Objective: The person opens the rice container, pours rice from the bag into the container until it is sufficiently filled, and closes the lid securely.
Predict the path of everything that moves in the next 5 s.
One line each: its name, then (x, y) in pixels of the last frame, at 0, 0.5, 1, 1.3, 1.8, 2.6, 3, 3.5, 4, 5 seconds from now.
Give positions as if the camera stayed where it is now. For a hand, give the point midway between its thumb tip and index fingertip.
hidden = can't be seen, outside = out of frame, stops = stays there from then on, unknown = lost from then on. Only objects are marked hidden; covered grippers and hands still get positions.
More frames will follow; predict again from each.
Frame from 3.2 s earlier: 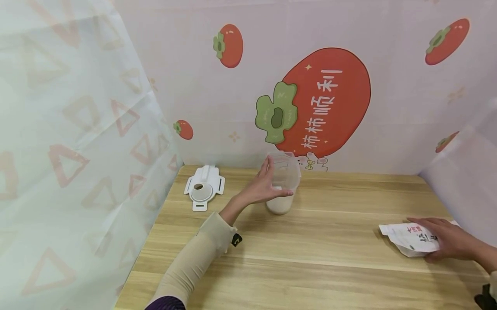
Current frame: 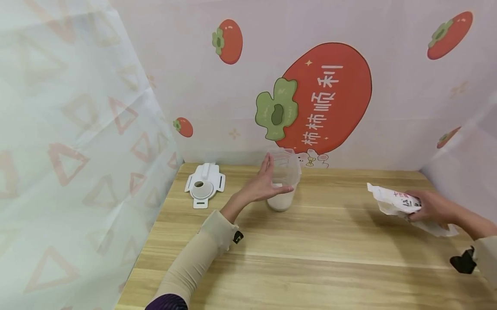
white printed rice bag: (408, 207) (394, 193) (382, 182) (376, 178) (362, 171) (341, 163) (332, 158) (325, 155) (318, 153) (310, 150)
right hand: (408, 210) (393, 197) (380, 188) (373, 183) (361, 176) (339, 167) (329, 159) (323, 156) (318, 155) (313, 152)

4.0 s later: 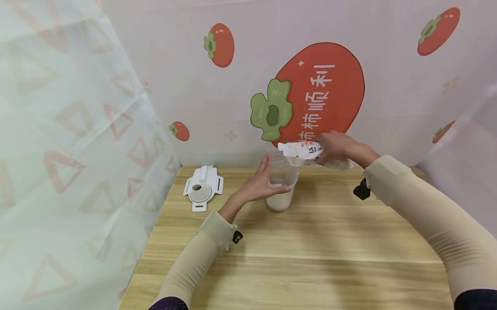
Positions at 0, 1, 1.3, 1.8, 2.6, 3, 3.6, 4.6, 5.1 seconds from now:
white printed rice bag: (314, 152) (306, 149) (306, 148) (305, 147) (305, 144) stops
right hand: (314, 154) (309, 151) (307, 148) (308, 147) (309, 145) (310, 145) (308, 143) stops

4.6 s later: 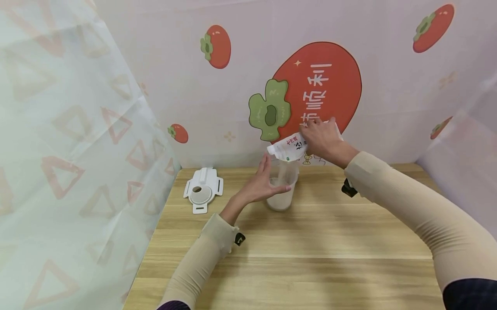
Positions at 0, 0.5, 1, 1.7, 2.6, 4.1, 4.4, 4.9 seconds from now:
right hand: (306, 140) (307, 139) (305, 138) (303, 135) (304, 133) (305, 130) stops

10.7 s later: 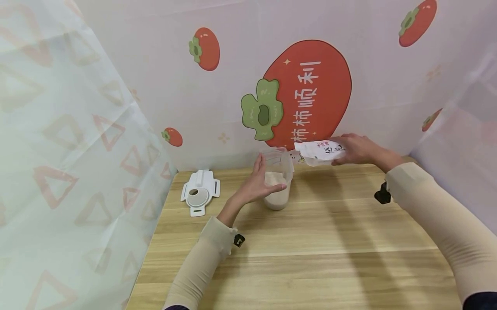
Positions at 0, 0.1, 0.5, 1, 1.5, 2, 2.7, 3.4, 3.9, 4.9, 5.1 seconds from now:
white printed rice bag: (332, 151) (332, 152) (338, 155) (347, 160) (354, 165) (363, 171) (368, 176) (369, 178) stops
right hand: (331, 153) (332, 154) (339, 158) (347, 162) (355, 167) (366, 173) (374, 177) (376, 179) (372, 179) (355, 173) (349, 174)

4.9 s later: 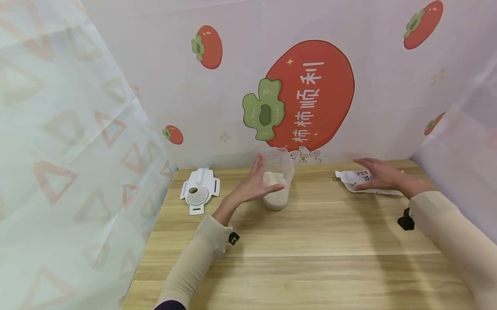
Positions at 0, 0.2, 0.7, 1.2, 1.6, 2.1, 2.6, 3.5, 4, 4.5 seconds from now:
left hand: (273, 169) (269, 167) (254, 164) (238, 161) (226, 161) (211, 159) (197, 161) (194, 170) (196, 172) (198, 174)
right hand: (356, 175) (350, 176) (333, 177) (320, 179) (311, 183) (299, 182) unknown

